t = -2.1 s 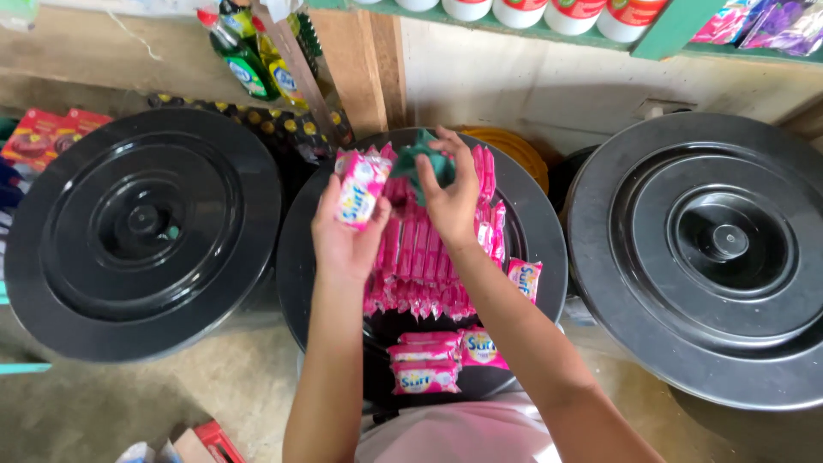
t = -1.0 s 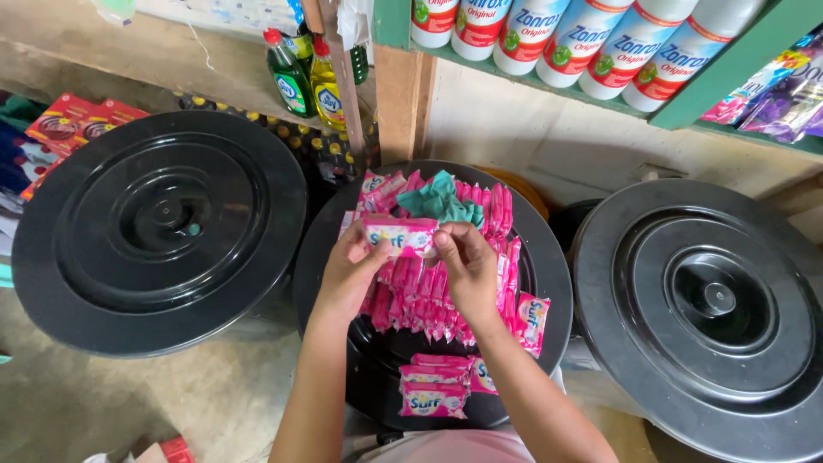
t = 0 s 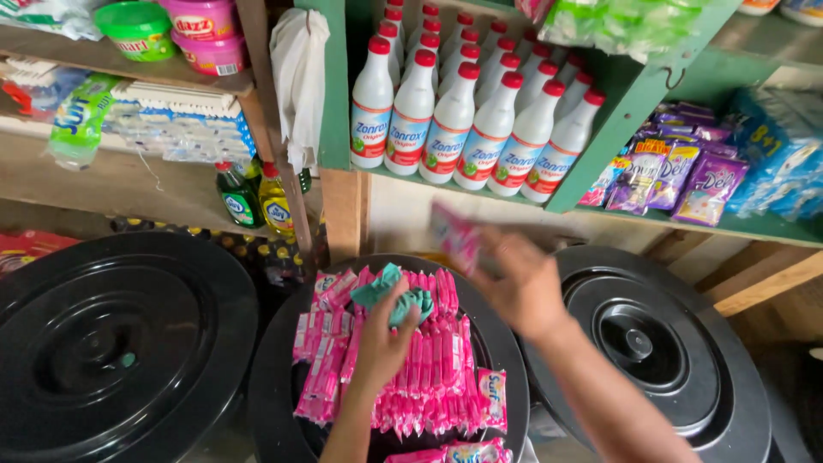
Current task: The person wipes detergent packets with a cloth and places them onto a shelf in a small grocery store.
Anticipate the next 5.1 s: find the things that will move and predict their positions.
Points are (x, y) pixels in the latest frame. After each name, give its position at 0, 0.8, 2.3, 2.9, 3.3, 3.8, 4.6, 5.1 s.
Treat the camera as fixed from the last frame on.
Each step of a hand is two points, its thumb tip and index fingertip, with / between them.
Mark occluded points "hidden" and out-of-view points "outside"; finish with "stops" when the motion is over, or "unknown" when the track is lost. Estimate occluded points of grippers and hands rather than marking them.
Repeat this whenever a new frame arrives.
teal cloth: (390, 295) (390, 286) (390, 286) (390, 286) (390, 286) (393, 282) (395, 283) (377, 282)
pink Surf detergent packet: (455, 238) outside outside outside hidden hidden hidden hidden
pink Surf detergent packet: hidden hidden hidden hidden hidden hidden (317, 330) (412, 256)
left hand: (417, 311)/(401, 276) (429, 333)/(413, 307) (427, 328)/(412, 305) (429, 336)/(414, 314) (430, 328)/(419, 307) (346, 331)/(331, 315) (322, 327)/(313, 311) (370, 264)/(403, 247)
right hand: (464, 263)/(479, 228) (529, 30)/outside outside (476, 138)/(493, 82) (429, 333)/(427, 314) (409, 293)/(412, 271) (407, 277)/(406, 271) (396, 295)/(387, 273)

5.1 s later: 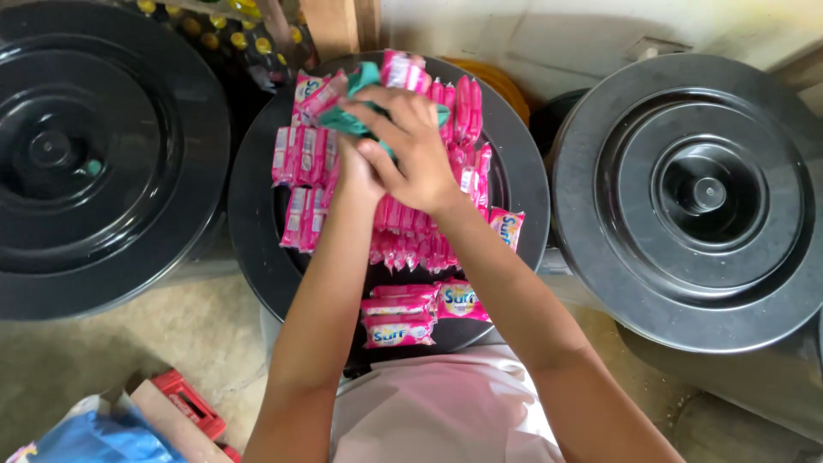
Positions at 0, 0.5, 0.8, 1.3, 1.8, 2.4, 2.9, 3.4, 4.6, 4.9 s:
teal cloth: (360, 109) (430, 75) (360, 94) (383, 81) (428, 81) (344, 171) (337, 145) (427, 121) (435, 139) (435, 139)
pink Surf detergent packet: (403, 75) (406, 116) (402, 68) (405, 60) (394, 145) (405, 107) (383, 126) (362, 145) hidden hidden
left hand: (339, 83)/(391, 58) (385, 88)/(416, 79) (335, 83)/(385, 61) (340, 75)/(397, 52) (376, 126)/(397, 106) (337, 115)/(398, 89) (330, 136)/(378, 105) (316, 133)/(368, 127) unknown
right hand: (367, 137)/(356, 101) (443, 73)/(444, 40) (371, 122)/(369, 98) (388, 109)/(383, 92) (458, 66)/(441, 40) (350, 173)/(346, 160) (368, 162)/(352, 143) (431, 114)/(446, 85) unknown

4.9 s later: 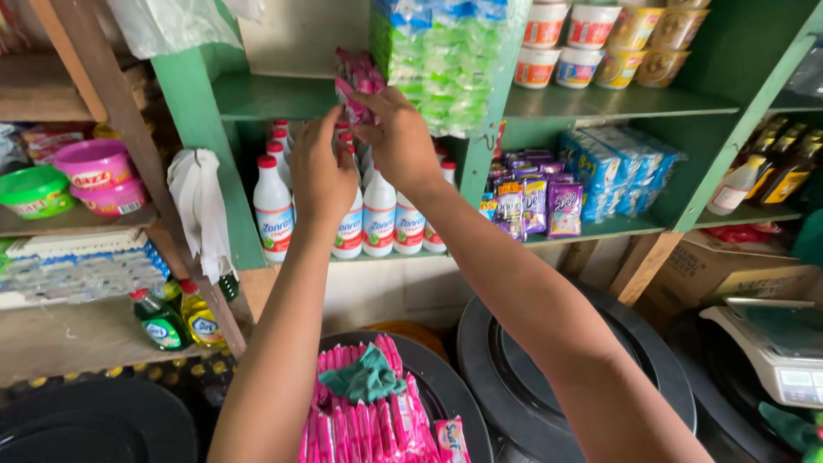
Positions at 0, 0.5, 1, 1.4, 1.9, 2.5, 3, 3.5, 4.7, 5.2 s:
teal cloth: (364, 377) (364, 377) (364, 377) (364, 377) (344, 360) (356, 355) (367, 356) (315, 378) (325, 373) (327, 362)
pink Surf detergent packet: (352, 102) (357, 79) (358, 75) (357, 106) hidden hidden hidden hidden hidden hidden
pink Surf detergent packet: hidden hidden hidden hidden hidden (296, 431) (288, 407) hidden (331, 424) (329, 410)
left hand: (341, 150)/(337, 106) (363, 138)/(342, 92) (366, 129)/(345, 85) (364, 154)/(329, 96) (309, 367)/(282, 336) (305, 436)/(296, 429) (273, 416)/(288, 401) (306, 398)/(318, 376) (309, 399)/(321, 376) (295, 399)/(323, 366)
right hand: (360, 130)/(352, 92) (351, 110)/(356, 83) (356, 108)/(363, 87) (370, 254)/(362, 225) (351, 383)/(348, 368) (363, 358)/(363, 349) (392, 339)/(367, 340) (320, 395)/(314, 365) (328, 381)/(318, 359) (326, 376)/(317, 350)

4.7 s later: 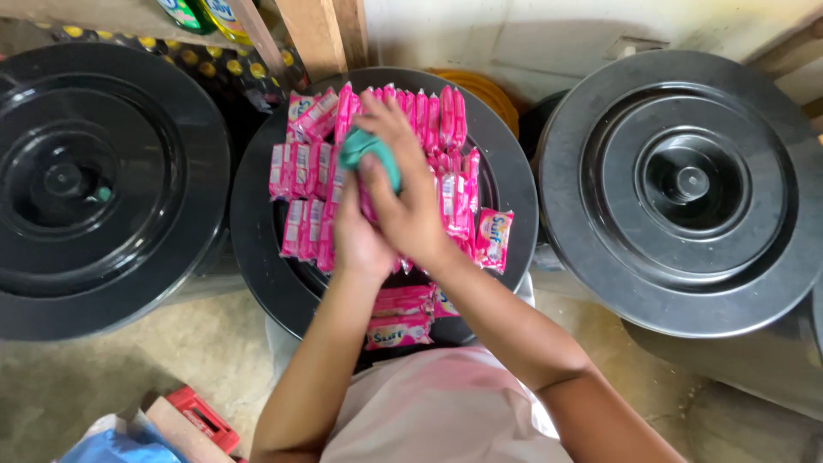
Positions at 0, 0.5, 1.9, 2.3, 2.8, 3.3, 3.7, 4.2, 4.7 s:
teal cloth: (365, 154) (372, 137) (387, 137) (360, 219) (424, 156) (427, 177) stops
pink Surf detergent packet: (368, 203) (366, 194) (375, 204) (333, 166) (345, 155) (391, 122) outside hidden hidden
left hand: (343, 169)/(365, 139) (320, 172)/(368, 130) (342, 172)/(389, 149) (283, 153)/(340, 111) (315, 162)/(331, 135) (368, 112)/(381, 83) outside outside unknown
right hand: (368, 165)/(358, 128) (366, 157)/(358, 113) (384, 184)/(368, 147) (381, 252)/(355, 224) (375, 222)/(389, 169) (392, 186)/(405, 129) outside unknown

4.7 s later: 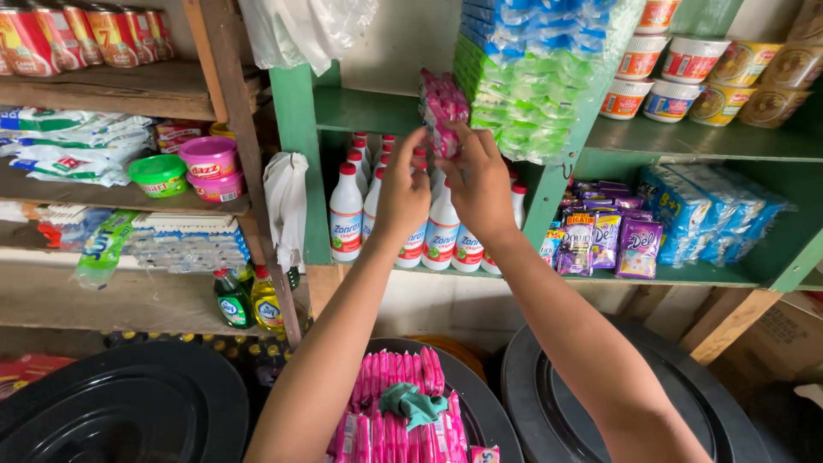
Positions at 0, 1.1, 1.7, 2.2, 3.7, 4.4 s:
pink Surf detergent packet: (445, 135) (468, 120) (458, 87) (452, 85) (435, 93) (454, 99)
left hand: (425, 170)/(423, 129) (448, 123)/(438, 86) (425, 60)/(428, 71) (438, 65)/(426, 74) (428, 97)/(427, 84) (444, 85)/(432, 92)
right hand: (441, 165)/(448, 124) (466, 159)/(489, 124) (455, 123)/(476, 85) (449, 121)/(463, 77) (429, 115)/(440, 85) (433, 129)/(445, 87)

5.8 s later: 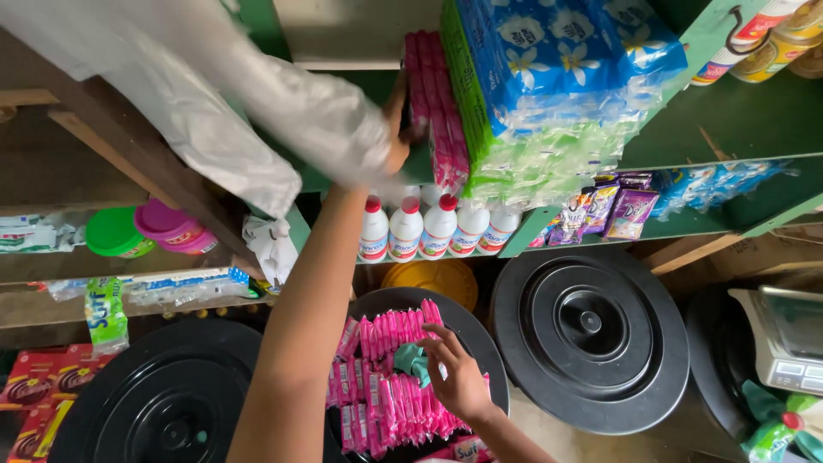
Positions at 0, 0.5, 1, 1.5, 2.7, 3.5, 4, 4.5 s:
teal cloth: (411, 361) (411, 361) (411, 361) (411, 361) (392, 392) (402, 399) (400, 403) (394, 422)
left hand: (405, 134)/(399, 90) (410, 132)/(405, 67) (401, 137)/(386, 85) (354, 346)/(359, 331) (365, 365)/(370, 348) (371, 384)/(381, 360) (365, 388)/(381, 360) (352, 382)/(349, 355)
right hand: (432, 356)/(421, 344) (430, 354)/(418, 344) (441, 301)/(432, 290) (414, 371)/(410, 351) (394, 399)/(392, 381) (397, 409)/(387, 389) (397, 412)/(386, 396) (405, 420)/(393, 405)

